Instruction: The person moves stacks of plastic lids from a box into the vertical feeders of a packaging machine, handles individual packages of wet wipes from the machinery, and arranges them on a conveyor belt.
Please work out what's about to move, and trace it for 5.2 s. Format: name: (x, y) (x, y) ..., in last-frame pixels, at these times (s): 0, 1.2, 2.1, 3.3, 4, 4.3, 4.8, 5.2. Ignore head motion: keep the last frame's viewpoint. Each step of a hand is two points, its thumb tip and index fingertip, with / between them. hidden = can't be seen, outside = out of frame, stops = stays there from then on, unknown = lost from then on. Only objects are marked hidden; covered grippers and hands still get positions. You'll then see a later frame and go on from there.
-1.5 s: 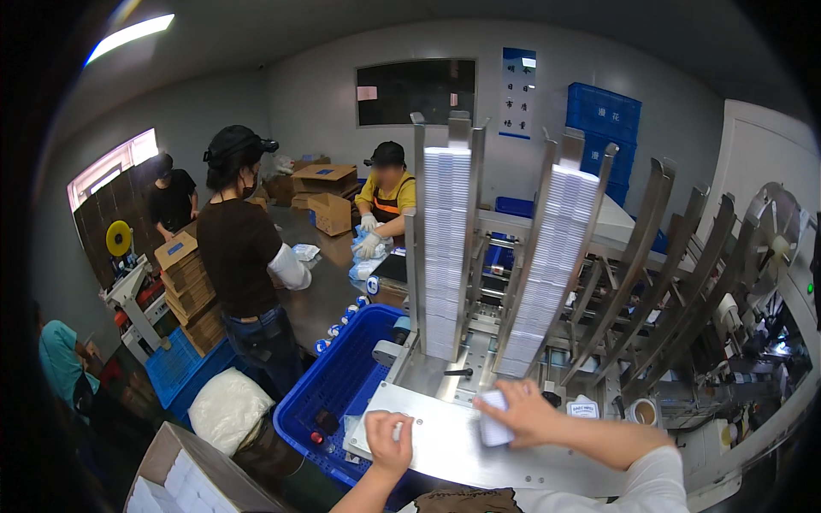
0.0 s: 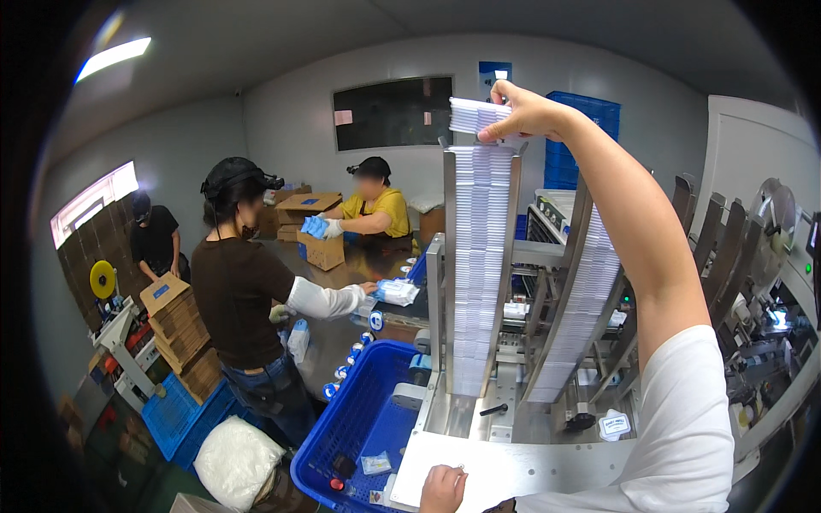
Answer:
stack of white plastic lids: (478, 118) (608, 175) hidden hidden hidden hidden hidden hidden
blue and white baby wipes pack: hidden hidden hidden hidden (717, 326) (709, 324) (754, 336) (742, 395)
left hand: (467, 478)/(462, 475) (459, 476)/(455, 475) outside (665, 465)/(671, 452) (659, 477)/(656, 455) (665, 476)/(661, 454) (684, 446)/(692, 435) (732, 393)/(727, 394)
right hand: (476, 141)/(494, 104) (596, 210)/(603, 152) unknown

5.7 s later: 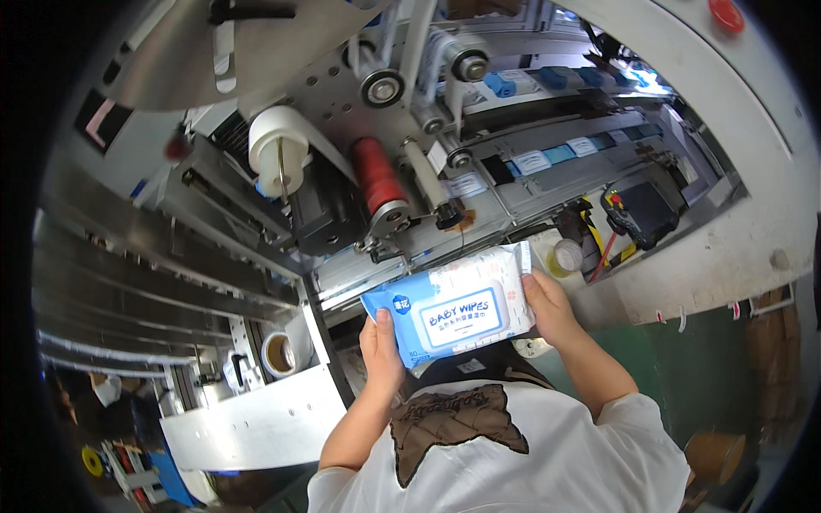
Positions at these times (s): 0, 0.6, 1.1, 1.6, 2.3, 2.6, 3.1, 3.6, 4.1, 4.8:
blue and white baby wipes pack: (449, 305) (450, 319) (446, 358) (424, 364) (434, 292) (517, 204) (484, 83) (467, 98) hidden hidden
blue and white baby wipes pack: hidden hidden hidden hidden hidden hidden hidden hidden (496, 93) (556, 195)
left hand: (379, 310)/(402, 300) (387, 317)/(413, 304) (368, 344)/(399, 323) (346, 350)/(381, 325) (372, 314)/(386, 297) (436, 284)/(432, 271) (345, 385)/(297, 382) (337, 386)/(293, 388) (342, 387)/(299, 385) (470, 289)/(473, 276)
right hand: (523, 275)/(503, 276) (487, 343)/(468, 325) (475, 328)/(464, 320) (450, 358)/(438, 336) (478, 359)/(458, 340) (533, 214)/(521, 204) (472, 90)/(495, 93) (454, 108)/(458, 115) (479, 107)/(483, 109) (508, 253)/(516, 247)

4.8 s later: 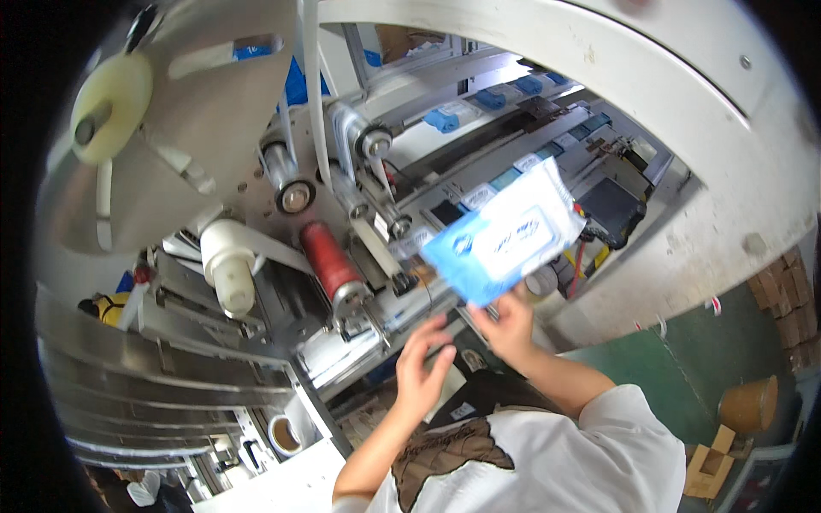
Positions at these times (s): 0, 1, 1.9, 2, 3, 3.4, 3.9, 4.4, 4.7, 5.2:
blue and white baby wipes pack: (505, 235) (415, 445) (386, 385) (400, 354) (440, 119) (371, 171) hidden hidden hidden hidden
blue and white baby wipes pack: hidden hidden hidden hidden hidden hidden (476, 116) (432, 125) (464, 134) (408, 385)
left hand: (439, 350)/(440, 337) (346, 434)/(374, 405) (324, 406)/(342, 382) (346, 380)/(364, 360) (340, 449)/(304, 453) (352, 452)/(308, 455) (343, 444)/(302, 446) (350, 443)/(308, 444) (394, 414)/(386, 403) (355, 403)/(386, 368)
right hand: (470, 306)/(476, 298) (425, 444)/(409, 431) (455, 454)/(447, 441) (447, 372)/(423, 369) (428, 125)/(453, 124) (381, 162)/(386, 173) (455, 139)/(462, 140) (441, 104)/(439, 107) (499, 123)/(496, 118) (454, 411)/(451, 393)

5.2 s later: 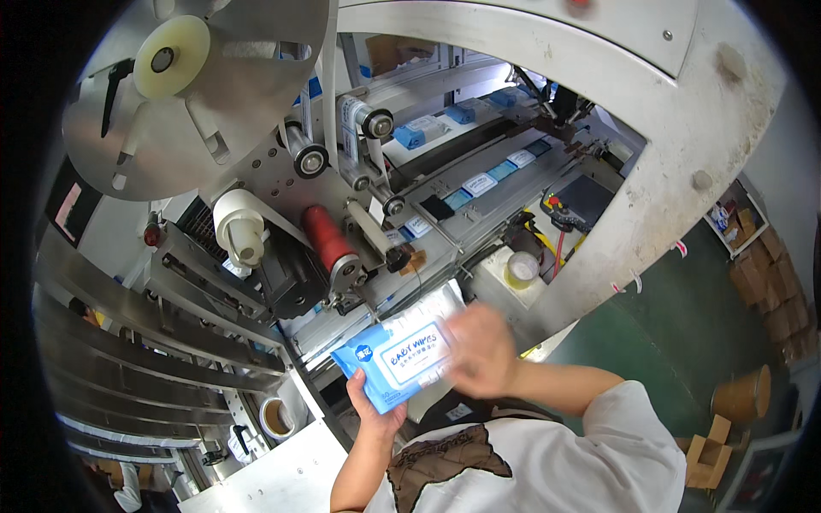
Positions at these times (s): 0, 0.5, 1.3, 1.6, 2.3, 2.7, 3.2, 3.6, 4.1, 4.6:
blue and white baby wipes pack: (403, 349) (405, 372) (414, 392) (394, 402) (369, 414) (377, 413) (365, 422) (366, 363) (477, 175) (421, 125)
left hand: (351, 370)/(380, 340) (350, 383)/(378, 359) (348, 390)/(386, 365) (326, 403)/(371, 373) (317, 412)/(355, 381) (307, 423)/(341, 388) (303, 428)/(334, 393) (308, 384)/(337, 354) (383, 352)/(380, 338) (339, 445)/(296, 459)
right hand: (447, 372)/(444, 351) (448, 383)/(423, 353) (406, 357)/(404, 358) (389, 385)/(384, 382) (391, 411)/(364, 403) (374, 390)/(360, 389) (363, 417)/(349, 409) (440, 416)/(419, 401) (472, 180)/(479, 176) (407, 134)/(434, 132)

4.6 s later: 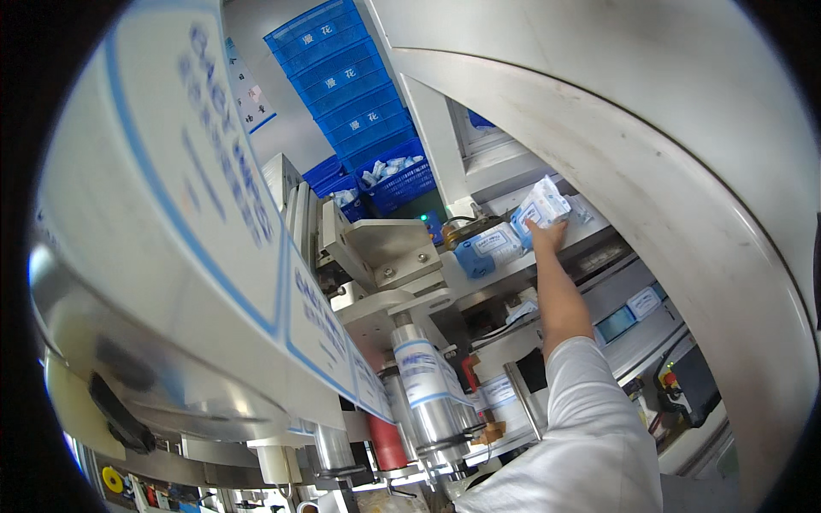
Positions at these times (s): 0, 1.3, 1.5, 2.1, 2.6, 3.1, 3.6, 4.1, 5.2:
blue and white baby wipes pack: hidden (540, 220) (535, 235) outside outside outside outside outside (500, 234)
left hand: outside outside outside outside outside outside outside outside/(415, 512) outside
right hand: (522, 224)/(555, 223) (531, 227)/(534, 226) (542, 249)/(543, 246) outside outside outside outside outside (486, 241)/(505, 240)

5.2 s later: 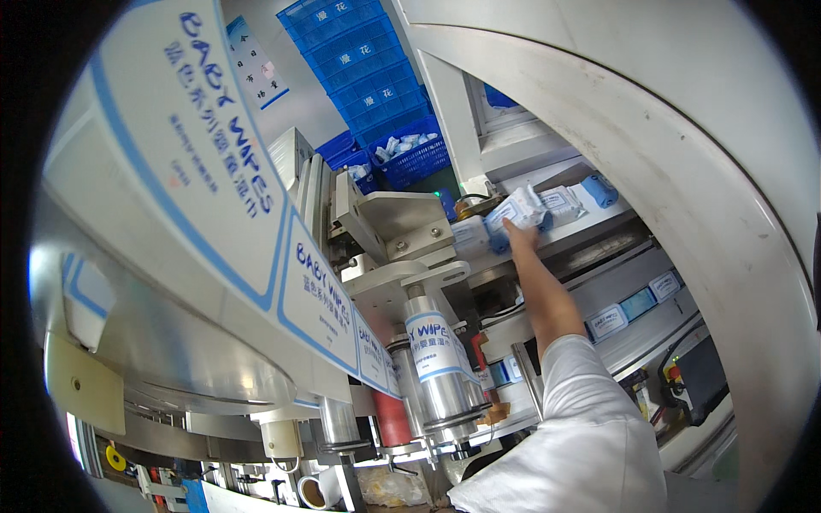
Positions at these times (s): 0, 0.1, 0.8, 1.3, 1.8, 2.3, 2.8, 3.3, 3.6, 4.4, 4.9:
blue and white baby wipes pack: (516, 214) (484, 230) hidden hidden hidden hidden hidden hidden hidden hidden hidden
stack of white plastic lids: hidden hidden hidden hidden hidden outside outside outside outside outside (227, 505)
stack of white plastic lids: hidden hidden hidden hidden hidden hidden outside outside outside (229, 509) (263, 498)
right hand: (502, 220)/(521, 221) (488, 230)/(492, 237) (566, 314)/(562, 311) outside outside unknown

